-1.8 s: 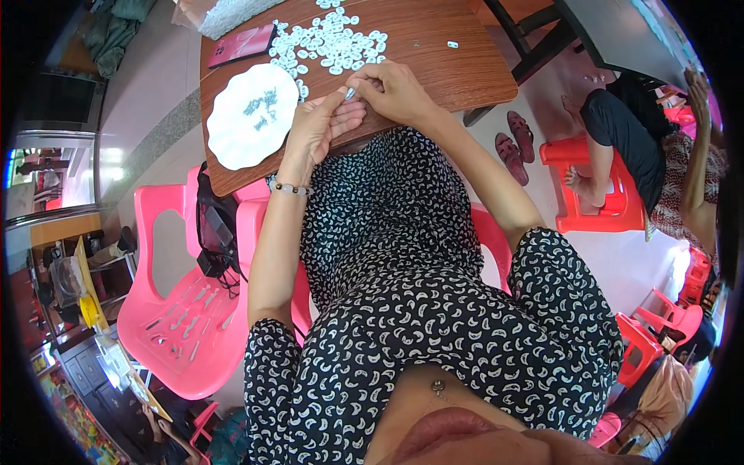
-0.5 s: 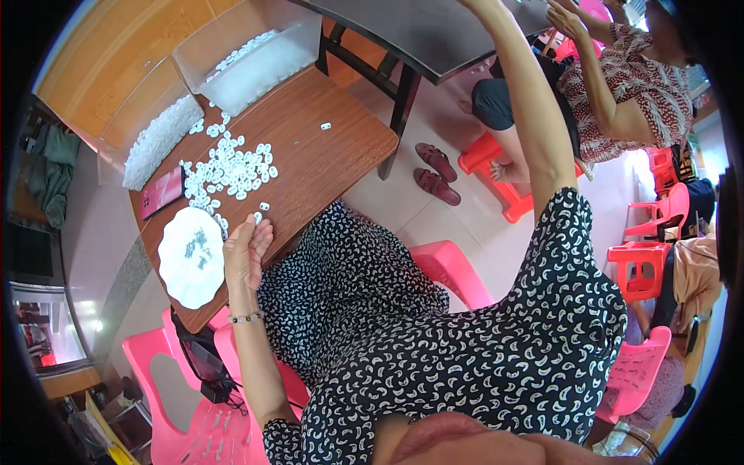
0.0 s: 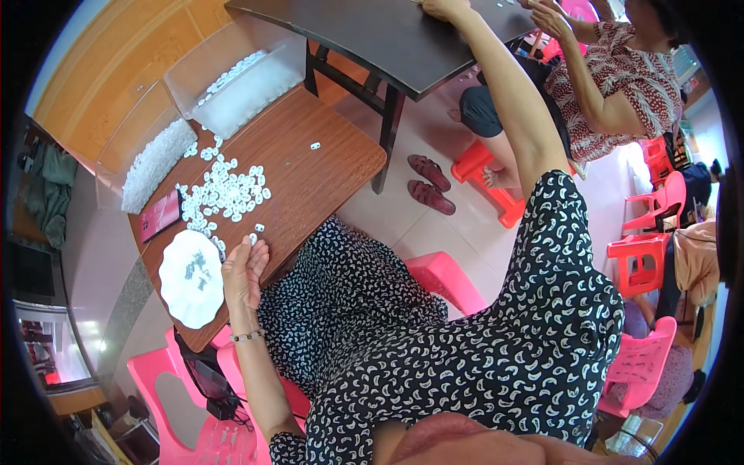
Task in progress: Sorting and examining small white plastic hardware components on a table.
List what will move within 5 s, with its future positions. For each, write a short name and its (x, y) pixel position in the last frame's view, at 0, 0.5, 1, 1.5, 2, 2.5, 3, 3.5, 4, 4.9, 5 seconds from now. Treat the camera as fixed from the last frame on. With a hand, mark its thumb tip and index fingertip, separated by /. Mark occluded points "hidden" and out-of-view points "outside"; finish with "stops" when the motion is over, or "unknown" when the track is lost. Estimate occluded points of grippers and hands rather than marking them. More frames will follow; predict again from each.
white oval plastic cord-lock shell: (252, 238) (243, 248) (257, 226) (266, 227) (270, 228) (271, 223) (274, 236) (277, 239) (286, 253) (276, 236) (276, 236)
thin metal pin: hidden hidden hidden hidden hidden hidden hidden (393, 5) (360, 17) hidden hidden
left hand: (245, 240)/(252, 239) (236, 251)/(243, 247) (248, 233)/(257, 226) (255, 233)/(265, 227) (260, 232)/(271, 228) (262, 229)/(273, 225) (262, 241)/(273, 239) (264, 244)/(276, 244) (275, 252)/(287, 250) (268, 267)/(271, 255) (267, 267)/(270, 254)
right hand: outside/(438, 4) outside (275, 226)/(275, 222) (276, 223)/(276, 219) (279, 229)/(285, 223) (285, 222)/(288, 218) outside outside (280, 243)/(272, 235) (281, 225)/(284, 219) (282, 219)/(286, 213)

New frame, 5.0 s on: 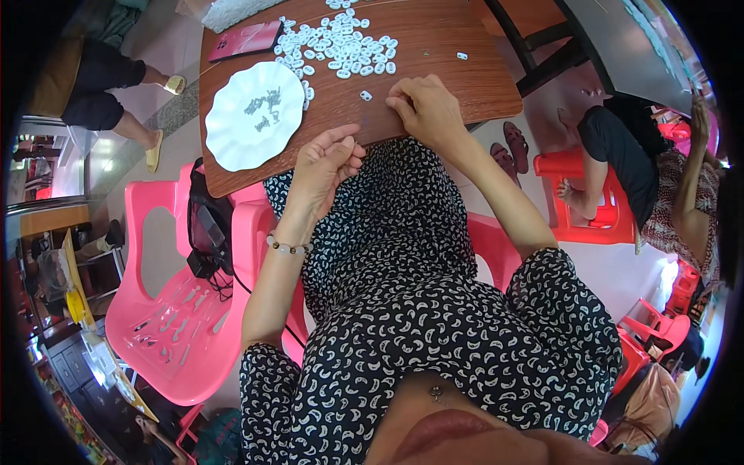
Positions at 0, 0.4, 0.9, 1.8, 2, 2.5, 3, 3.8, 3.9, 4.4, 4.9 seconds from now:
small white plastic cord-lock insert: (365, 95) (365, 95) (365, 95) (368, 95) (369, 101) (371, 121) (373, 146) (373, 155) (371, 155) (374, 152) (377, 150)
left hand: (351, 139)/(358, 129) (357, 143)/(361, 129) (358, 155)/(370, 160) (339, 159)/(349, 164) (337, 158)/(347, 163) (337, 151)/(347, 155) (358, 155)/(363, 158) (364, 162)/(366, 163) (363, 162)/(366, 163) (366, 162)/(367, 165) (357, 148)/(369, 159)
right hand: (393, 102)/(398, 99) (372, 147)/(371, 137) (377, 155)/(380, 150) (378, 95)/(381, 86) (372, 93)/(376, 88) (376, 102)/(384, 98) (380, 149)/(379, 150) (380, 158)/(385, 161) (379, 159)/(384, 161) unknown

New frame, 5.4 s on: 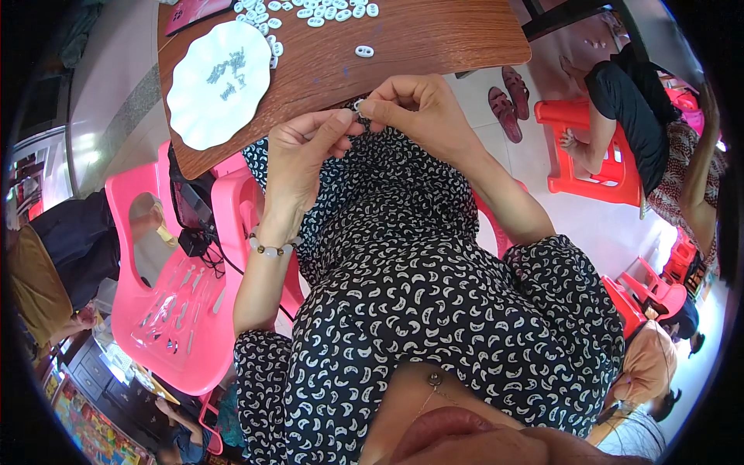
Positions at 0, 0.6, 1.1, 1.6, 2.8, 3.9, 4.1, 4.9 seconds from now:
small white plastic cord-lock insert: (358, 105) (356, 110) (367, 92) (391, 52) (389, 69) (348, 87) (345, 102) (356, 105)
left hand: (343, 115)/(351, 115) (343, 119)/(353, 121) (344, 105)/(357, 106) (348, 63)/(355, 59) (233, 57)/(228, 60) (324, 102)/(331, 90) (341, 109)/(343, 93) (350, 107)/(350, 94)
right hand: (367, 108)/(368, 112) (364, 112)/(367, 117) (376, 95)/(379, 101) (396, 55)/(391, 59) (393, 69)/(393, 74) (353, 94)/(356, 94) (354, 109)/(356, 104) (364, 107)/(363, 109)

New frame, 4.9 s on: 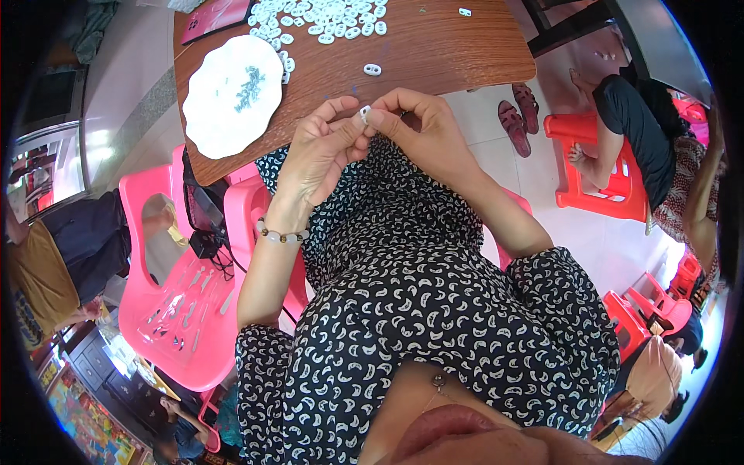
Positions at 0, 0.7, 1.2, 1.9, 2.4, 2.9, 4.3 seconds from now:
small white plastic cord-lock insert: (365, 114) (384, 97) (386, 91) (393, 110) (389, 111) stops
left hand: (359, 116)/(359, 103) (373, 106)/(385, 111) (377, 106)/(389, 112) (374, 112)/(381, 114) (375, 115)/(379, 117) (376, 118)/(379, 120) (369, 111)/(379, 116)
right hand: (372, 116)/(372, 118) (389, 102)/(397, 106) (394, 97)/(401, 100) (403, 114)/(409, 111) (402, 114)/(407, 114) (395, 118)/(405, 120) (392, 110)/(401, 111)

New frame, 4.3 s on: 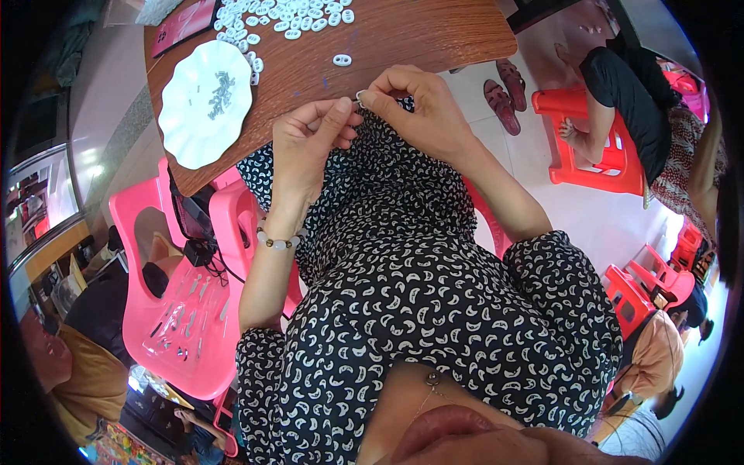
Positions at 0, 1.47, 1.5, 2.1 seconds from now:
white oval plastic cord-lock shell: (342, 59) (343, 65) (345, 66) (350, 85)
small white plastic cord-lock insert: (362, 98) (398, 58) (398, 59) (380, 84)
tiny metal spring: (355, 102) (387, 59) (387, 60) (369, 87)
left hand: (343, 101)/(355, 106) (349, 67)/(348, 65) (351, 67)/(352, 66) (339, 92)/(354, 85)
right hand: (367, 99)/(377, 99) (408, 60)/(403, 60) (408, 60)/(402, 61) (385, 84)/(386, 90)

